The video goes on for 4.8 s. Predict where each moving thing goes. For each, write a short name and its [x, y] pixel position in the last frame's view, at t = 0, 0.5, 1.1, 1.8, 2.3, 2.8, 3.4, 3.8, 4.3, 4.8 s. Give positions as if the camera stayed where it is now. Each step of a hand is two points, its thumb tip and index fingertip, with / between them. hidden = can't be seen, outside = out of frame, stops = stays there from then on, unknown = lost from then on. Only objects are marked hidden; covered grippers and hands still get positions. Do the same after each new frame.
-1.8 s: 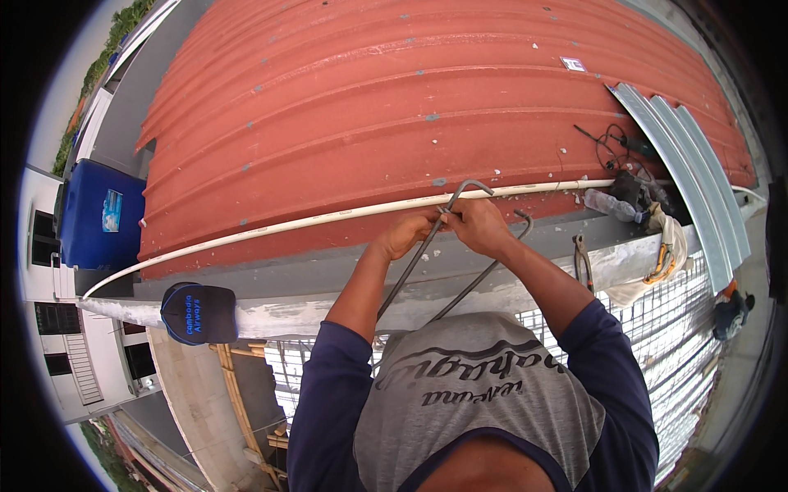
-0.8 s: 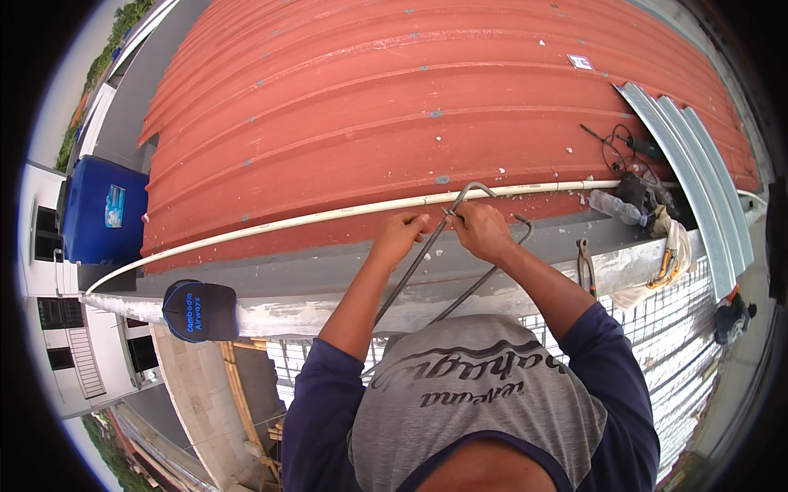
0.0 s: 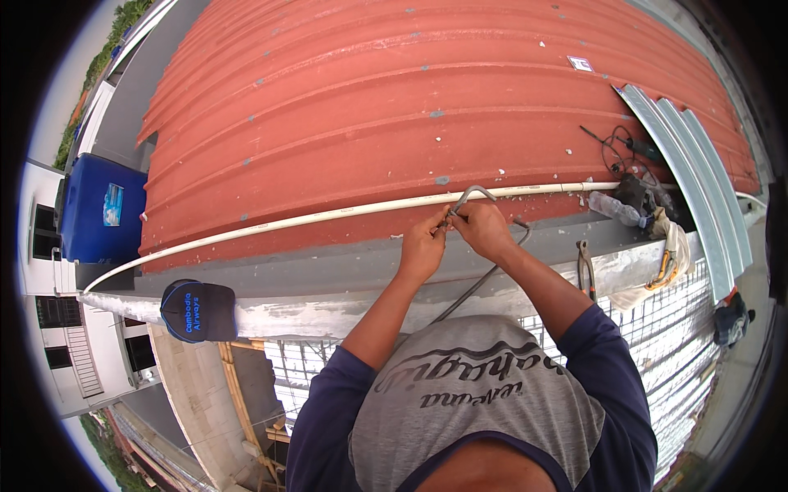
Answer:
hooked rebar frame with stirrup: [480, 280] [479, 250] [479, 249] stops
thin tie wire: hidden hidden [457, 205] [454, 200] [470, 220] [498, 153] [466, 198] [457, 210] [460, 203] [480, 183]
left hand: [445, 227]/[447, 207] [446, 229]/[451, 210] [450, 211]/[454, 212] [462, 215]/[461, 214] [460, 217]/[461, 216] [461, 216]/[459, 213] [465, 221]/[457, 213] [468, 225]/[459, 219] [468, 222]/[462, 222] [470, 216]/[467, 212]
right hand: [453, 220]/[461, 221] [457, 214]/[462, 212] [453, 212]/[462, 209] [456, 193]/[462, 193] [494, 222]/[491, 220] [454, 204]/[446, 195] [492, 217]/[486, 205] [483, 190]/[485, 201] [508, 212]/[517, 219] [508, 219]/[520, 229]

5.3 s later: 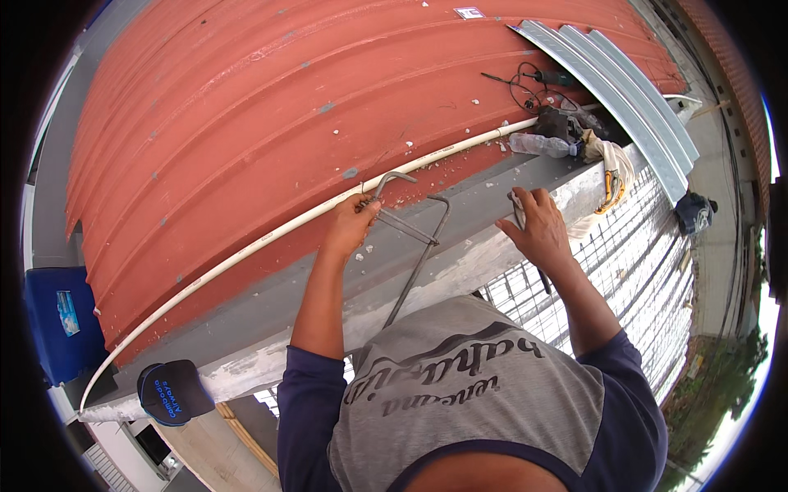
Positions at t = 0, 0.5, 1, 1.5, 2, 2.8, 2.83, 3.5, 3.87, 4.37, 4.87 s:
hooked rebar frame with stirrup: [408, 229] [415, 221] [424, 222] [422, 225] [419, 222] [416, 225] stops
pincers with orange and black handles: [522, 219] [540, 216] [444, 172] [429, 167] [428, 166] [429, 163] [429, 162] [417, 159] [413, 156] [402, 163] [407, 157]
thin tie wire: [364, 191] [408, 149] [396, 146] [384, 142] [372, 139] [389, 139] [389, 140] [385, 139] [382, 138] stops
left hand: [379, 204]/[374, 204] [385, 211]/[382, 194] [385, 210]/[387, 200] [392, 206]/[389, 199] [369, 186]/[373, 190] [379, 187]/[381, 187] stops
right hand: [501, 226]/[513, 192] [544, 246]/[541, 240] [500, 164]/[457, 147] [472, 141]/[425, 137] [480, 151]/[431, 136] [481, 153]/[429, 127] [481, 153]/[429, 126] [471, 151]/[415, 123] [461, 143]/[410, 123] [434, 141]/[393, 132] [439, 133]/[396, 128]

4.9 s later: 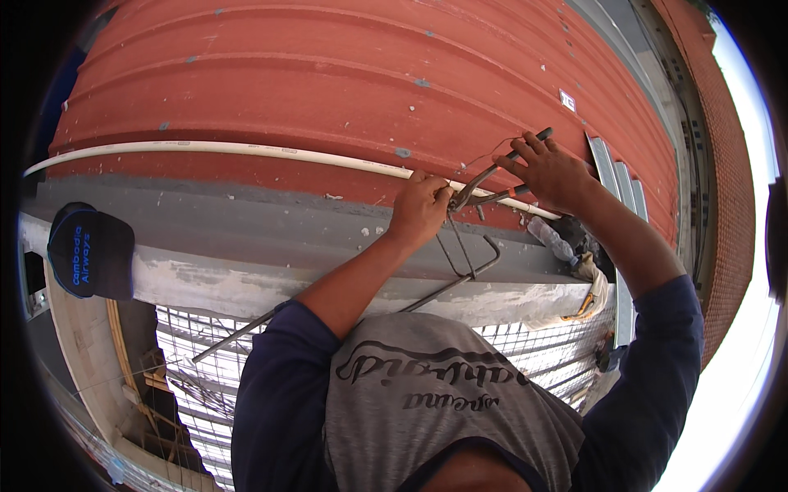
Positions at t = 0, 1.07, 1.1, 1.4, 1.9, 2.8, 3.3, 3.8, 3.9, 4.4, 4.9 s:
pincers with orange and black handles: [490, 184] [487, 198] [488, 198] [491, 201] [484, 193] [509, 206] [500, 189] [492, 201] [493, 205] [494, 197] [491, 198]
thin tie wire: [480, 157] [490, 169] [491, 169] hidden hidden [523, 129] [485, 118] hidden hidden hidden hidden
left hand: [449, 190]/[447, 191] [427, 220]/[432, 213] [427, 219]/[433, 214] [424, 220]/[432, 212] [422, 217]/[428, 212] [481, 219]/[487, 191] [492, 208]/[482, 186] [460, 239]/[456, 199] [460, 238]/[456, 198] [478, 212]/[477, 199] [494, 218]/[493, 189]
right hand: [527, 186]/[500, 157] [525, 193]/[532, 189] [525, 194]/[533, 192] [533, 231]/[538, 214] [510, 185]/[488, 164] [516, 224]/[529, 220] [521, 173]/[524, 156] [530, 206]/[538, 200] [530, 213]/[543, 210] [518, 220]/[532, 192] [523, 206]/[525, 193]

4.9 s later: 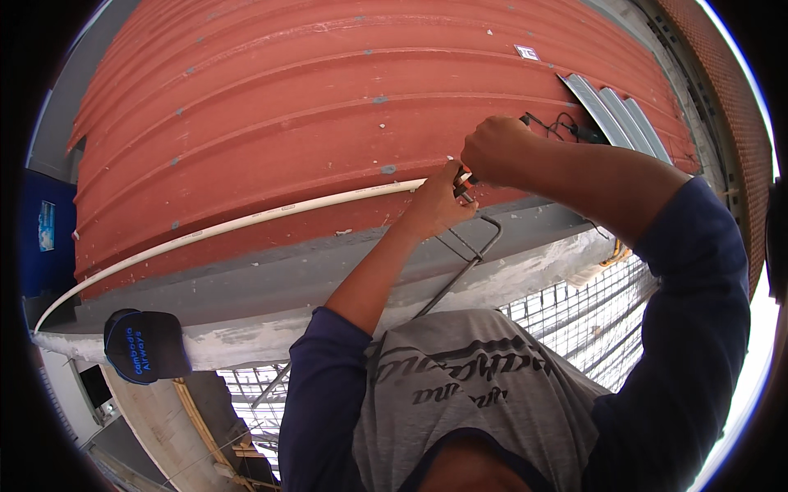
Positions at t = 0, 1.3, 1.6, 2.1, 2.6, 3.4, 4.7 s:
hooked rebar frame with stirrup: [458, 244] [453, 240] [452, 241] [453, 242] [450, 238] [444, 239] [387, 272]
pincers with orange and black handles: [465, 181] [444, 175] [445, 172] [444, 173] [444, 174] [469, 198] [404, 290]
thin tie wire: hidden hidden [491, 64] [519, 116] [509, 78] [436, 205] hidden
left hand: [477, 198]/[467, 171] [472, 179]/[458, 184] [471, 183]/[458, 179] [470, 179]/[462, 178] [468, 190]/[460, 170] [416, 239]/[402, 211] [239, 370]/[228, 366]
right hand: [497, 175]/[496, 162] [464, 162]/[459, 145] [466, 154]/[465, 141] [478, 169]/[475, 152] [476, 164]/[475, 154] [507, 202]/[520, 198] [443, 265]/[440, 252]

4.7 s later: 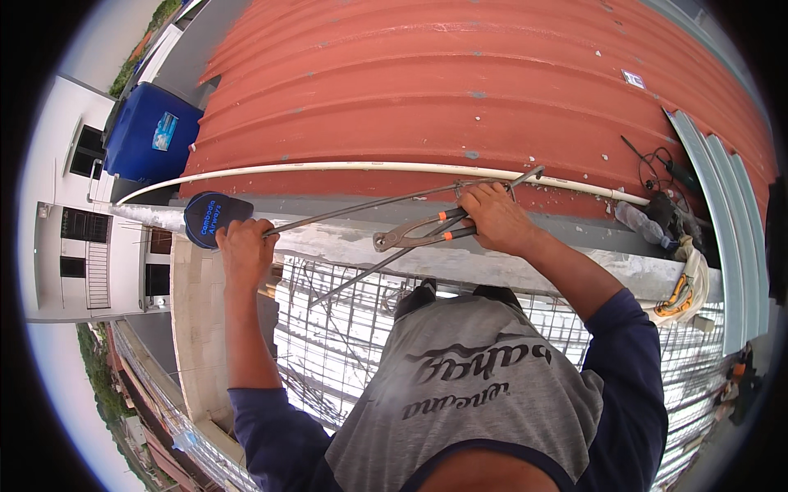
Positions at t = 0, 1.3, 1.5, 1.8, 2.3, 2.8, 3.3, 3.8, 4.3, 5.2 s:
hooked rebar frame with stirrup: [412, 207] [426, 199] [433, 188] [440, 186] [426, 168] [413, 175] [428, 212] [430, 179] [460, 186] [439, 308]
pincers with orange and black handles: [425, 231] [471, 133] [478, 141] [488, 137] [481, 142] [487, 146] [602, 173] [503, 88] [535, 71] [498, 191]
thin tie wire: hidden [439, 98] [447, 112] [452, 117] [459, 124] [465, 131] [581, 141] [453, 52] [499, 27] [411, 161]
left hand: [272, 238]/[267, 233] [83, 94]/[144, 54] [182, 11]/outside [393, 115]/[394, 70] [383, 146]/[398, 124] [315, 150]/[349, 162] [312, 144]/[350, 147] [307, 130]/[340, 131] [397, 181]/[405, 191] [404, 299]/[413, 304]
right hand: [467, 222]/[467, 209] [466, 198]/[464, 193] [471, 208]/[472, 200] [476, 190]/[477, 196] [471, 201]/[473, 190] [481, 196]/[484, 179] [588, 237]/[586, 225] [488, 169]/[496, 163] [507, 152]/[506, 155] [488, 267]/[470, 245]

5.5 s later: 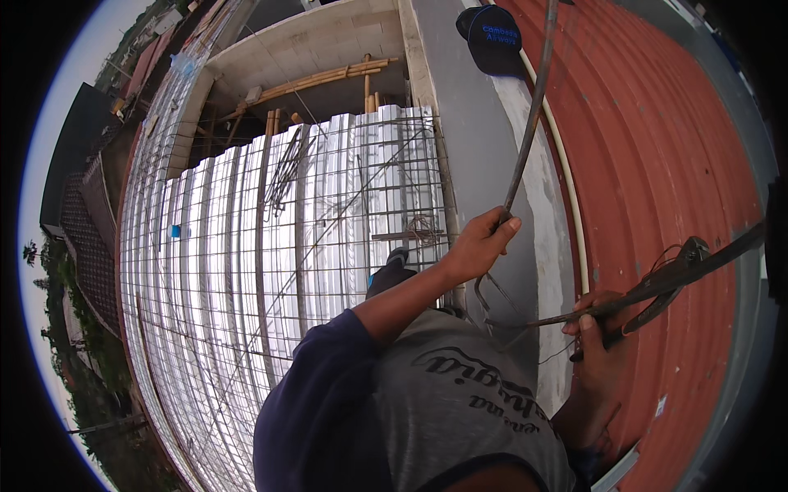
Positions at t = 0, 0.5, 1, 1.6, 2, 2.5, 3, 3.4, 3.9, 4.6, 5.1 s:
hooked rebar frame with stirrup: [542, 283] [428, 172] [388, 121] [344, 111] [358, 101] [382, 76] [410, 79] [408, 75] [395, 49] [406, 45] [419, 65]
pincers with orange and black handles: [646, 301] [557, 165] [479, 101] [412, 65] [414, 65] [420, 73] [437, 84] [436, 87] [423, 64] [428, 55] [435, 72]
thin tie wire: [662, 257] [557, 132] [478, 73] [408, 43] [409, 46] [415, 61] hidden hidden hidden hidden hidden
left hand: [517, 221]/[509, 236] [395, 111]/[400, 130] [326, 81]/[331, 98] [316, 84]/[320, 97] [332, 74]/[335, 81] [364, 45]/[364, 51] [406, 54]/[405, 57] [403, 49]/[404, 53] [400, 25]/[400, 28] [411, 23]/[413, 26] [423, 45]/[424, 48]
right hand: [582, 319]/[596, 302] [495, 201]/[502, 191] [447, 121]/[444, 128] [385, 96]/[387, 96] [388, 94]/[395, 95] [404, 88]/[408, 92] [422, 95]/[427, 99] [416, 97]/[423, 100] [401, 67]/[409, 72] [411, 60]/[419, 66] [421, 79]/[426, 82]

